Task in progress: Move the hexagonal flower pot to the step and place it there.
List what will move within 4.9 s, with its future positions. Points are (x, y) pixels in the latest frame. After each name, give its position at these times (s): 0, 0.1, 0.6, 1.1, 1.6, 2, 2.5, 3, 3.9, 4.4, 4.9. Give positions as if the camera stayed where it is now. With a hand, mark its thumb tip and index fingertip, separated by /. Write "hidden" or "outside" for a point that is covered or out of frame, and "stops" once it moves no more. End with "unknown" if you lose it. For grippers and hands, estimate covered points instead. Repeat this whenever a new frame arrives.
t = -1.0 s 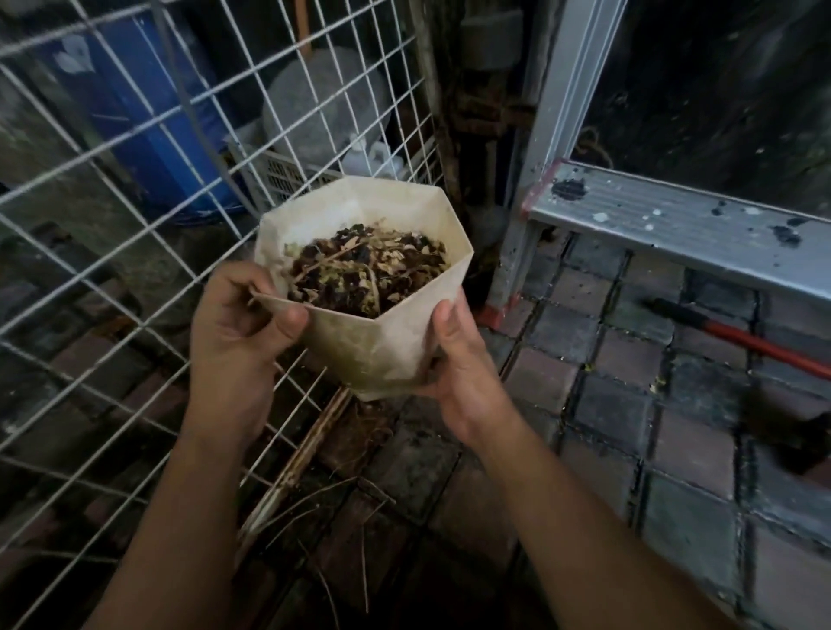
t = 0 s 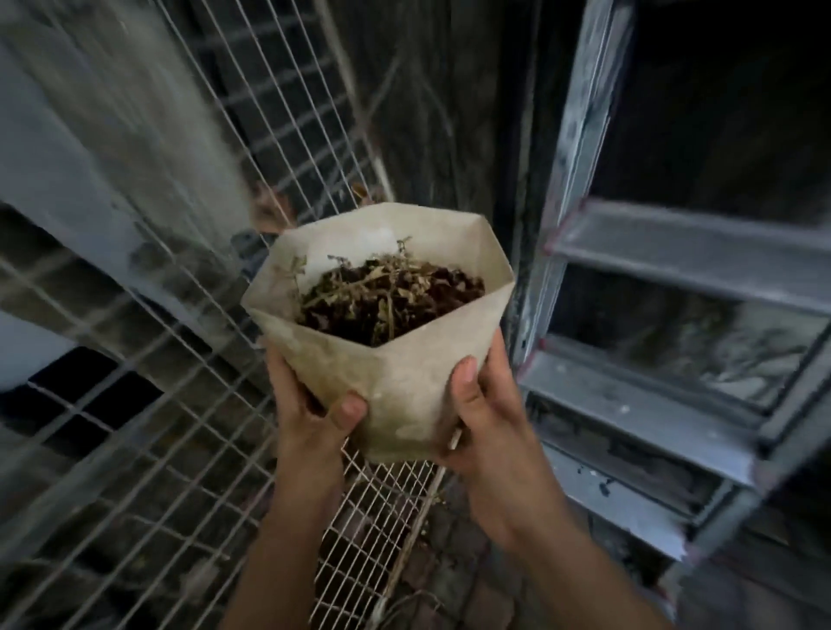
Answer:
beige hexagonal flower pot: (383, 331) (324, 251) hidden hidden hidden hidden hidden hidden hidden hidden hidden
left hand: (370, 403)/(293, 315) (276, 321)/(219, 220) unknown
right hand: (452, 357)/(476, 301) (430, 288)/(477, 210) unknown

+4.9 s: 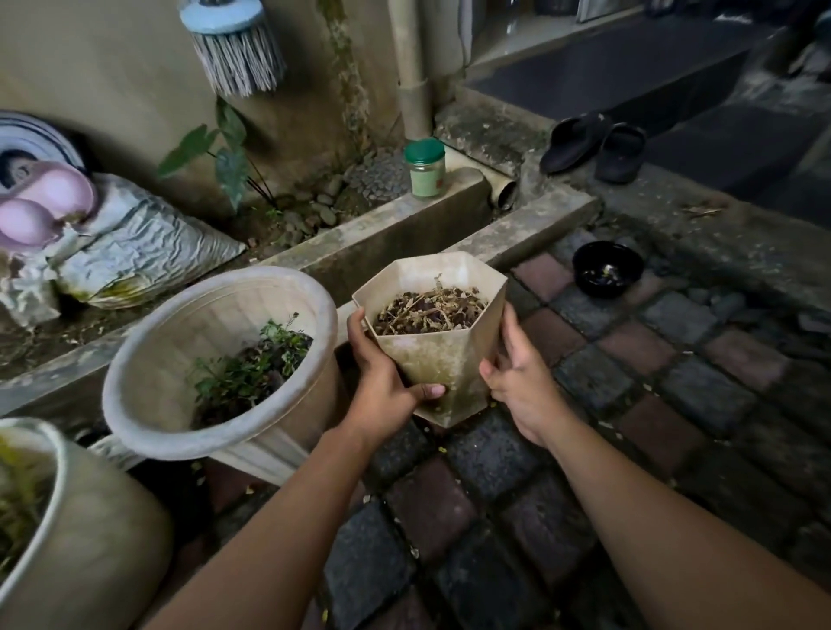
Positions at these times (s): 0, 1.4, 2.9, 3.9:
beige hexagonal flower pot: (432, 335) (419, 298) stops
left hand: (441, 393)/(362, 312) (427, 344)/(401, 327) (419, 330)/(413, 323) (389, 341)/(397, 326)
right hand: (476, 370)/(501, 305) (455, 306)/(488, 259) (457, 314)/(451, 310) (443, 321)/(439, 318)

